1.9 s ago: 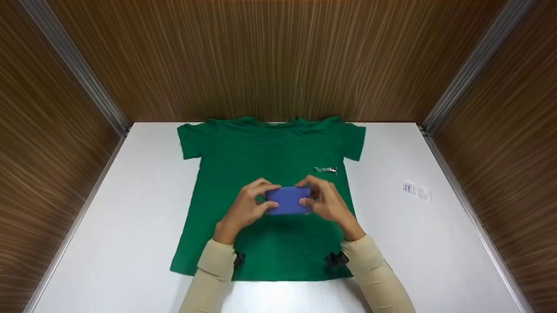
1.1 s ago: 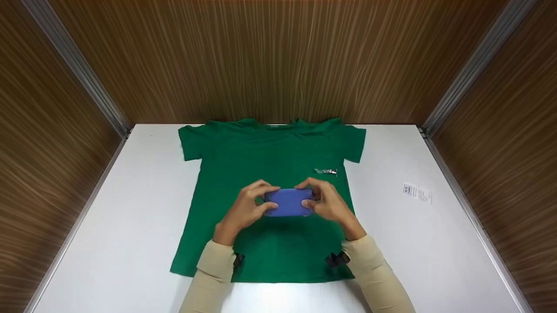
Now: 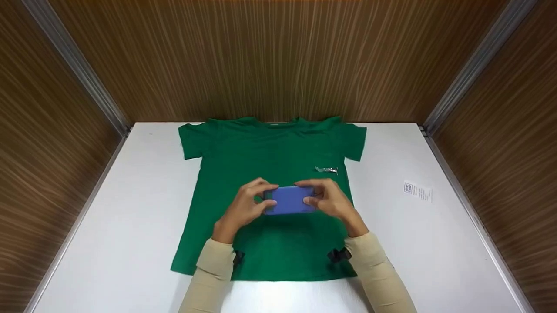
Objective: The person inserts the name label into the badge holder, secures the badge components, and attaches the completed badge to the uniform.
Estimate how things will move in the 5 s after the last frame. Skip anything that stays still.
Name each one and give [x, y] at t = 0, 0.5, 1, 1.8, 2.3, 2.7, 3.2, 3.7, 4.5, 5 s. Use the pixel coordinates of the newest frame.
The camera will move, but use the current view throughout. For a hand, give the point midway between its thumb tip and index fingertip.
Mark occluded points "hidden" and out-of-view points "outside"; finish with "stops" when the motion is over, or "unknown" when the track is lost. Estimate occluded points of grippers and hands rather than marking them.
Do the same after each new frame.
blue badge holder frame with clear window: [285, 201] [284, 201] [283, 200] [270, 196] stops
solid blue badge back plate: [293, 199] [293, 199] [294, 198] [306, 194] [312, 192] [316, 192] [319, 194] [319, 198] stops
left hand: [283, 193] [282, 193] [281, 192] [268, 188] [263, 185] stops
right hand: [304, 189] [304, 189] [306, 188] [317, 186] [323, 184] [328, 185] [329, 186] [329, 190] stops

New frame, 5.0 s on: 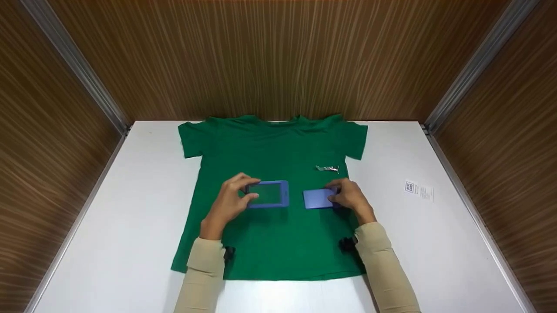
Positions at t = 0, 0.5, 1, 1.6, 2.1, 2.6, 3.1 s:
right hand: [332, 190] [333, 190] [335, 189] [336, 188] [345, 185] [363, 184] [380, 183]

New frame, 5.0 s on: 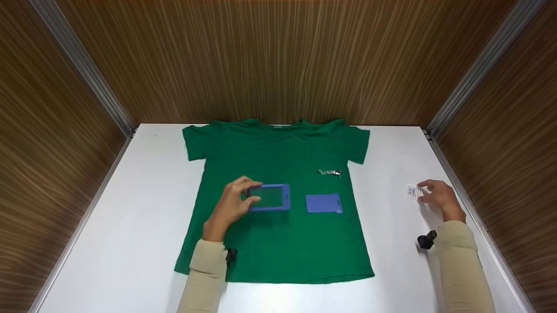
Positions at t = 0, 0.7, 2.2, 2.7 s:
white printed name label: [419, 195] [420, 200] [395, 189] [383, 187]
right hand: [424, 190] [422, 195] [397, 173] [388, 172]

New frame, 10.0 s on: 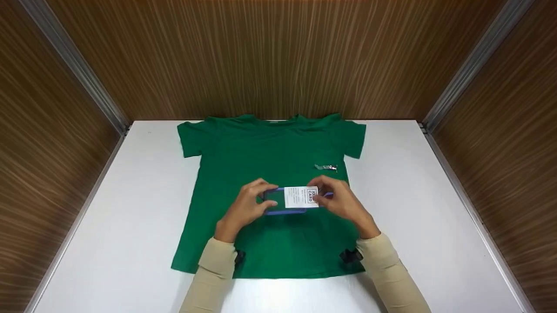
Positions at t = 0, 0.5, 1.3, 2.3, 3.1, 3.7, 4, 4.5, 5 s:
white printed name label: [301, 197] [297, 200] [292, 201] [288, 204] [285, 202] [282, 200] stops
right hand: [315, 190] [310, 193] [305, 195] [301, 197] [302, 196] [307, 192] [312, 190] [318, 191] [322, 193]

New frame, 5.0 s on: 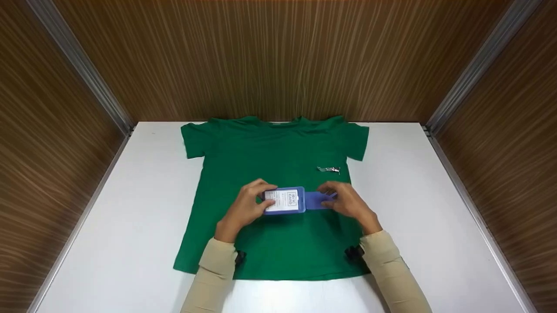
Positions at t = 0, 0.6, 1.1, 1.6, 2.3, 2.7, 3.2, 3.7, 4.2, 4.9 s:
solid blue badge back plate: [321, 200] [322, 201] [322, 201] [323, 202] [323, 202] [323, 202] [323, 203] [324, 201] [325, 197] [327, 190]

